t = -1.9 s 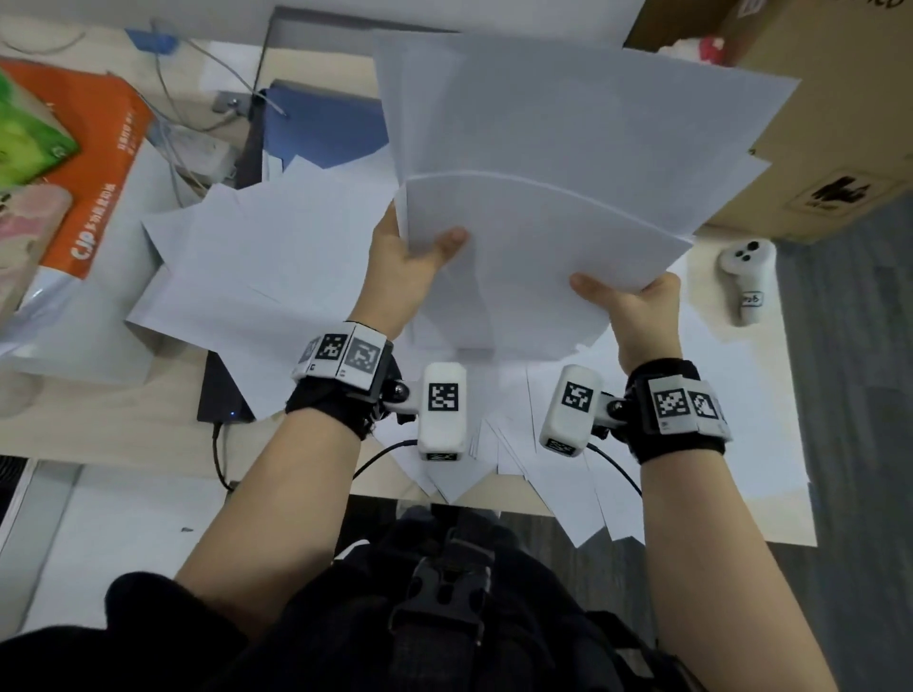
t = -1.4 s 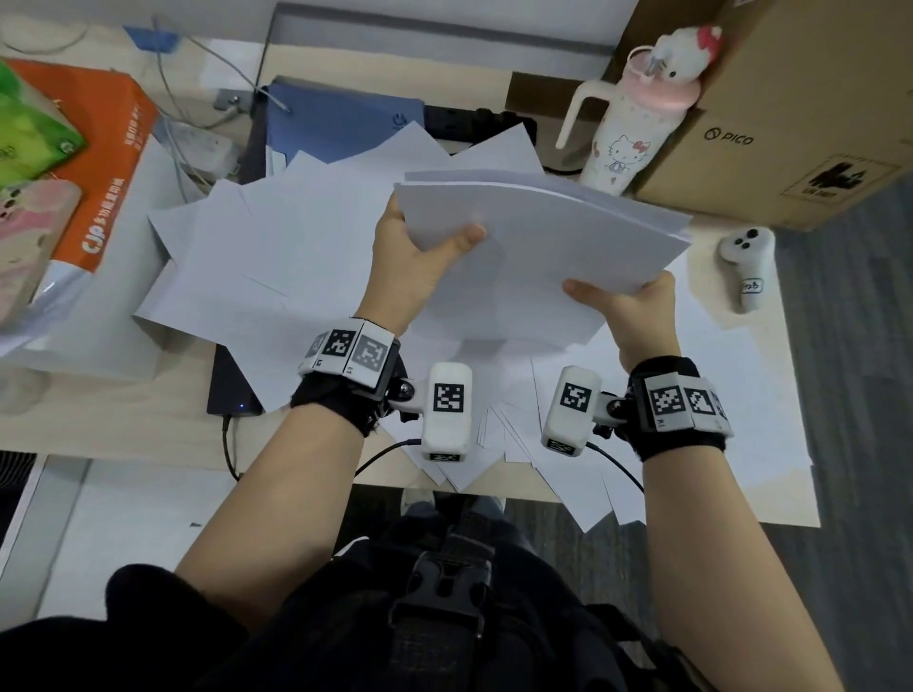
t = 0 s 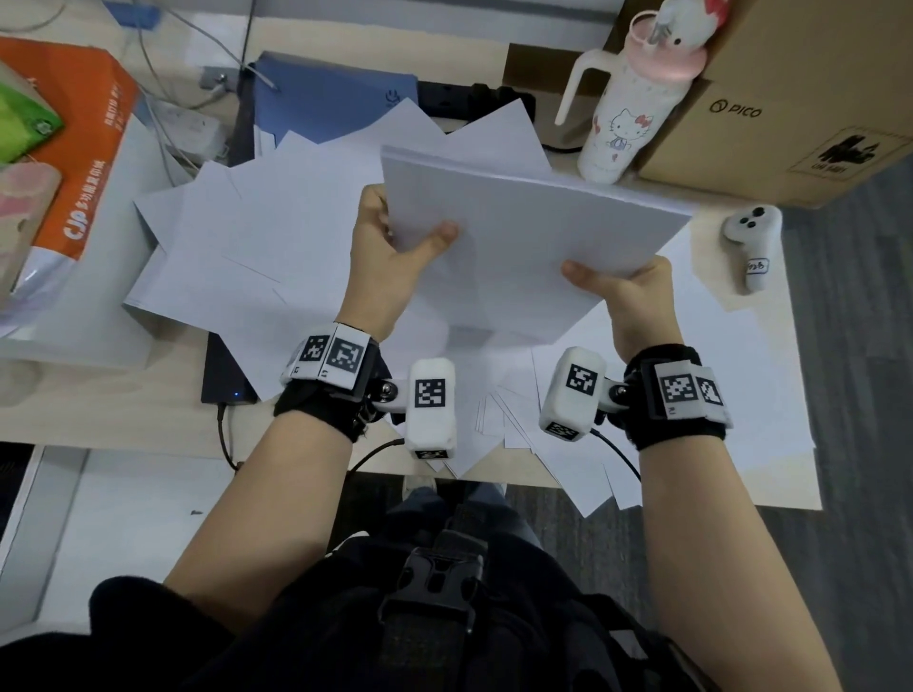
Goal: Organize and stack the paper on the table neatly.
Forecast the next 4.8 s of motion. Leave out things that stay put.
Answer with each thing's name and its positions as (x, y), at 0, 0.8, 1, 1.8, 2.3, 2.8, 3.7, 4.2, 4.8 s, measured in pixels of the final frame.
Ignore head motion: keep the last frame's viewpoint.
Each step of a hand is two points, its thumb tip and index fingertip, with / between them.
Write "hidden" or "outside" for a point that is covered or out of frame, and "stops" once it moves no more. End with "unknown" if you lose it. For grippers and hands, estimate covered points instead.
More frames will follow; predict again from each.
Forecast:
stack of white paper: (516, 243) (510, 243) (512, 250) (520, 247) (521, 242) (514, 256) (483, 304) (493, 325) (495, 304)
loose white paper sheets: hidden hidden hidden hidden hidden hidden (342, 267) (353, 287) (364, 252)
left hand: (454, 229)/(415, 196) (454, 244)/(426, 213) (449, 239)/(426, 213) (411, 144)/(419, 149) (405, 145)/(418, 130) (403, 158)/(415, 144) (367, 343)/(328, 357) (364, 347)/(342, 343) (322, 319)/(316, 299)
right hand: (561, 273)/(573, 247) (544, 287)/(564, 252) (545, 288)/(565, 253) (553, 270)/(572, 232) (557, 244)/(573, 228) (545, 269)/(564, 243) (507, 290)/(517, 291) (523, 308)/(532, 313) (524, 288)/(532, 289)

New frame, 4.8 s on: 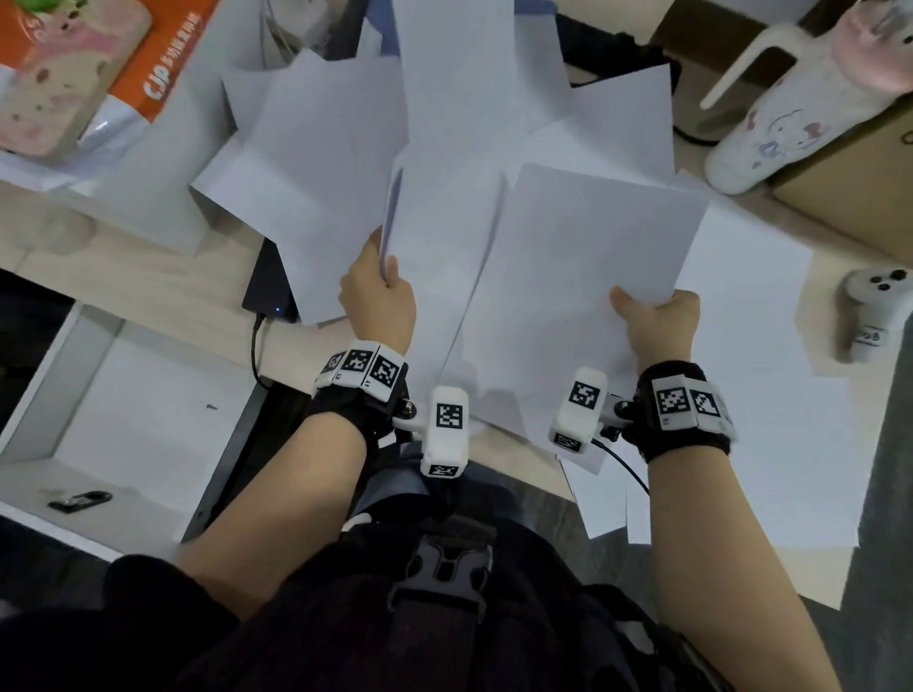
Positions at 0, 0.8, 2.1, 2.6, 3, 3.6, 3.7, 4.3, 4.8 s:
stack of white paper: (571, 297) (569, 210) (695, 235) (719, 249) (697, 259) (670, 250) (668, 254) (665, 265) (664, 266)
loose white paper sheets: (449, 200) (370, 45) (746, 34) (756, 78) hidden hidden hidden hidden hidden
left hand: (386, 261)/(385, 237) (257, 73)/outside (529, 157)/(578, 148) (583, 130)/(609, 149) (607, 193)/(616, 180) (575, 187)/(580, 166) (577, 182)/(575, 155) (616, 186)/(592, 174) (597, 204)/(589, 179)
right hand: (609, 289)/(617, 293) (615, 210)/(627, 222) (750, 279)/(788, 258) (770, 292)/(794, 302) (746, 305)/(815, 297) (709, 301)/(754, 268) (716, 302)/(752, 270) (704, 296)/(759, 267) (696, 306)/(737, 275)

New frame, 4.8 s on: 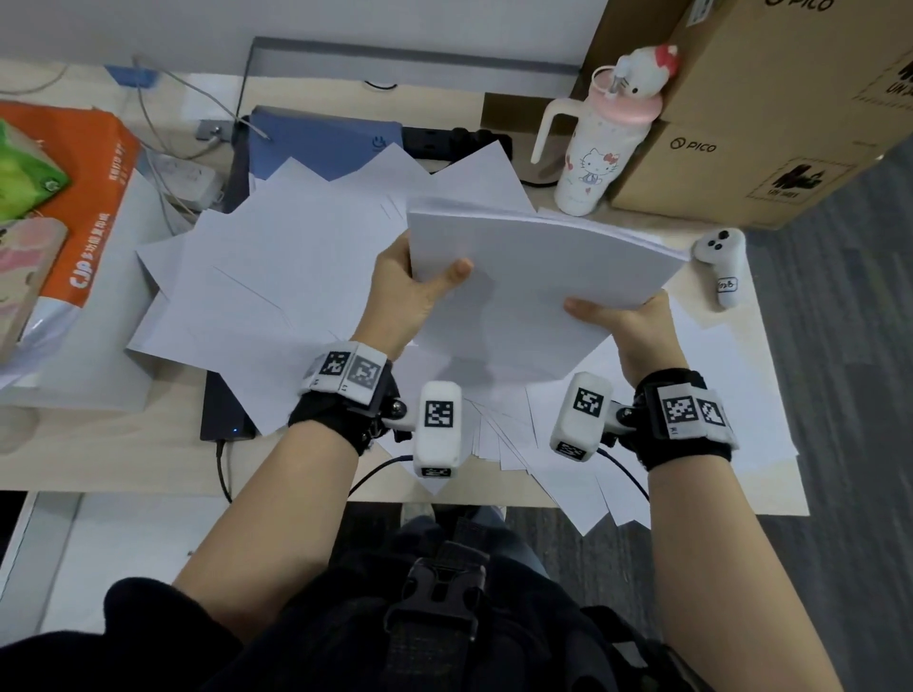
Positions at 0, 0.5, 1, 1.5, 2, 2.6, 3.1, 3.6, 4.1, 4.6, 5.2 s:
stack of white paper: (528, 285) (519, 284) (511, 288) (515, 286) (529, 286) (538, 285) (526, 288) (514, 251) (515, 314) stops
left hand: (462, 257)/(451, 241) (439, 254)/(435, 239) (441, 265)/(420, 238) (437, 261)/(425, 242) (443, 206)/(437, 224) (432, 206)/(425, 182) (442, 205)/(426, 250) (454, 260)/(448, 252) (424, 259)/(414, 244) (418, 228)/(380, 200) (423, 228)/(413, 223)
right hand: (562, 306)/(580, 274) (556, 311)/(571, 281) (550, 307)/(570, 275) (551, 313)/(570, 275) (565, 298)/(579, 270) (569, 282)/(577, 246) (548, 297)/(564, 274) (542, 270)/(550, 257) (535, 297)/(547, 301) (543, 298)/(551, 298) (544, 299)/(549, 297)

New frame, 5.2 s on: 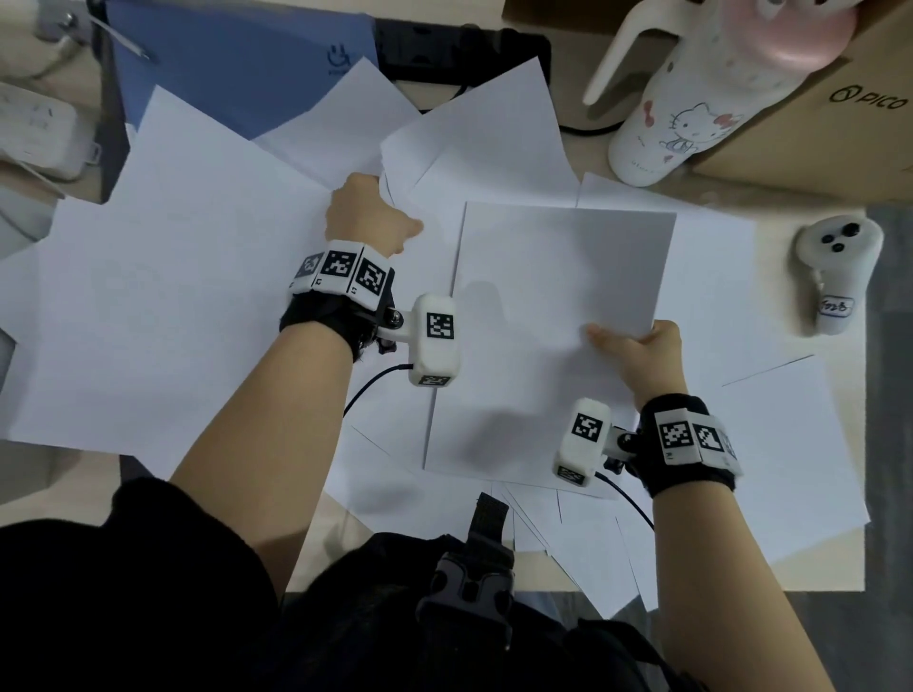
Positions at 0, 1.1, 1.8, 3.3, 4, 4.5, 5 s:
stack of white paper: (546, 342) (589, 328) (663, 309) (608, 381) (597, 375) (609, 379) (644, 403)
loose white paper sheets: (371, 207) (334, 187) (415, 184) hidden hidden hidden hidden
loose white paper sheets: hidden hidden hidden (417, 260) (409, 255) (412, 240) (413, 338)
left hand: (415, 217)/(399, 216) (420, 142)/(385, 118) (508, 210)/(476, 167) (388, 274)/(364, 222) (388, 326)/(346, 323) (386, 330)/(378, 325) (347, 394)/(330, 395)
right hand: (585, 330)/(594, 333) (659, 358)/(673, 294) (722, 326)/(766, 339) (650, 362)/(662, 363) (646, 356)/(656, 368) (672, 360)/(679, 385) (699, 384)/(714, 402)

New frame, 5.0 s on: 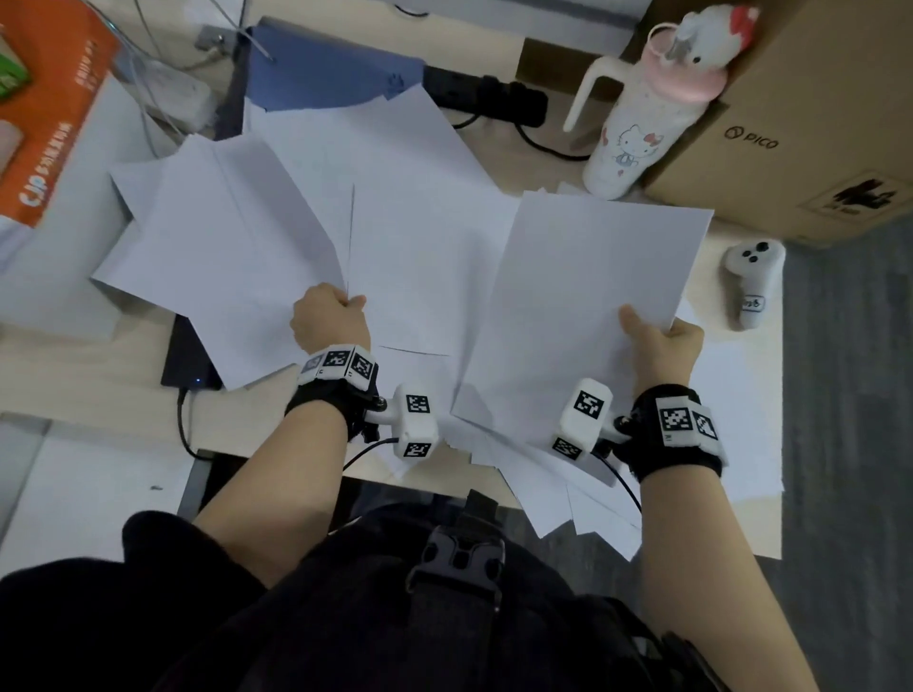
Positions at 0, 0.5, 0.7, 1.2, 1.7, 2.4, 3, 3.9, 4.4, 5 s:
stack of white paper: (578, 321) (517, 284) (495, 281) (469, 274) (478, 265) (494, 255) (501, 211) (543, 256) (541, 250) (557, 267)
loose white paper sheets: (414, 264) (377, 252) (362, 223) (354, 243) (370, 207) (394, 144) (484, 76) hidden hidden hidden
left hand: (357, 295)/(344, 298) (301, 199)/(308, 191) (304, 193)/(309, 166) (362, 268)/(363, 266) (356, 233)/(343, 222) (381, 199)/(387, 195) (447, 220)/(439, 202) (489, 236)/(455, 194) (476, 203)/(456, 183) (452, 153)/(472, 175)
right hand: (619, 310)/(625, 315) (564, 264)/(569, 268) (536, 253)/(539, 256) (502, 241)/(514, 259) (511, 236)/(516, 238) (527, 242)/(534, 252) (545, 229)/(538, 233) (593, 281)/(615, 245) (578, 282)/(602, 257) (603, 283)/(623, 256)

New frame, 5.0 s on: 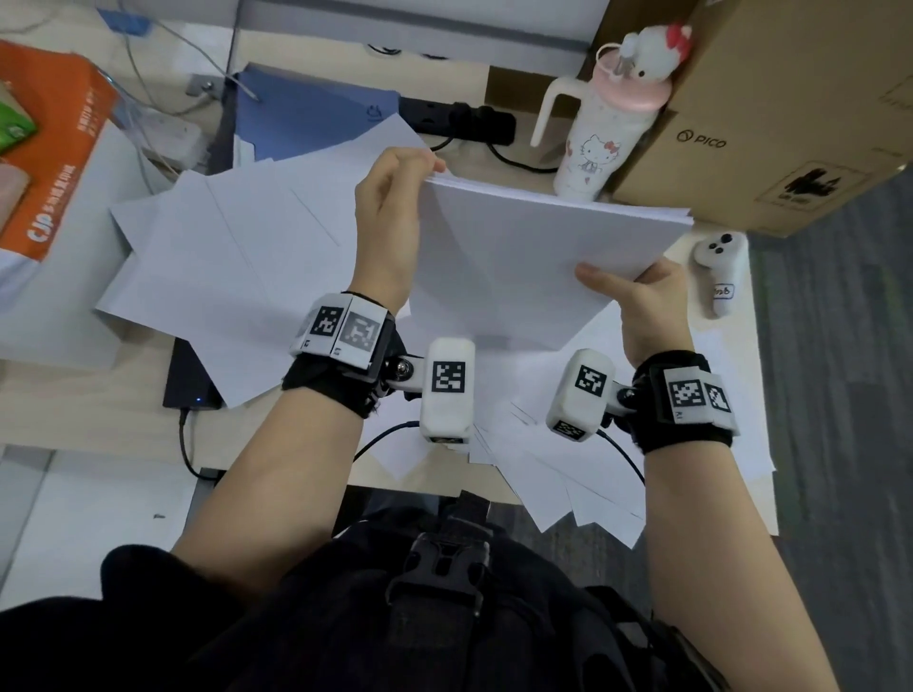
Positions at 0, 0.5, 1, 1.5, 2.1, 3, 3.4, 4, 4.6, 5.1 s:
stack of white paper: (528, 260) (533, 262) (540, 268) (530, 273) (547, 259) (553, 343) (555, 347) (539, 319) (593, 337) (599, 364)
loose white paper sheets: hidden hidden hidden hidden hidden (422, 326) (403, 312) (442, 274) hidden hidden
left hand: (424, 164)/(443, 180) (482, 191)/(458, 176) (492, 226)/(466, 202) (473, 292)/(468, 261) (477, 311)/(480, 276) (408, 323)/(328, 326) (384, 331)/(366, 329) (458, 283)/(460, 286) (547, 326)/(546, 307) (542, 319)/(544, 307)
right hand: (572, 272)/(587, 246) (641, 201)/(651, 223) (677, 181)/(677, 251) (559, 304)/(581, 270) (558, 322)/(573, 300) (569, 366)/(579, 373) (574, 372)/(583, 373) (564, 348)/(564, 346) (615, 368)/(623, 355) (624, 380)/(628, 385)

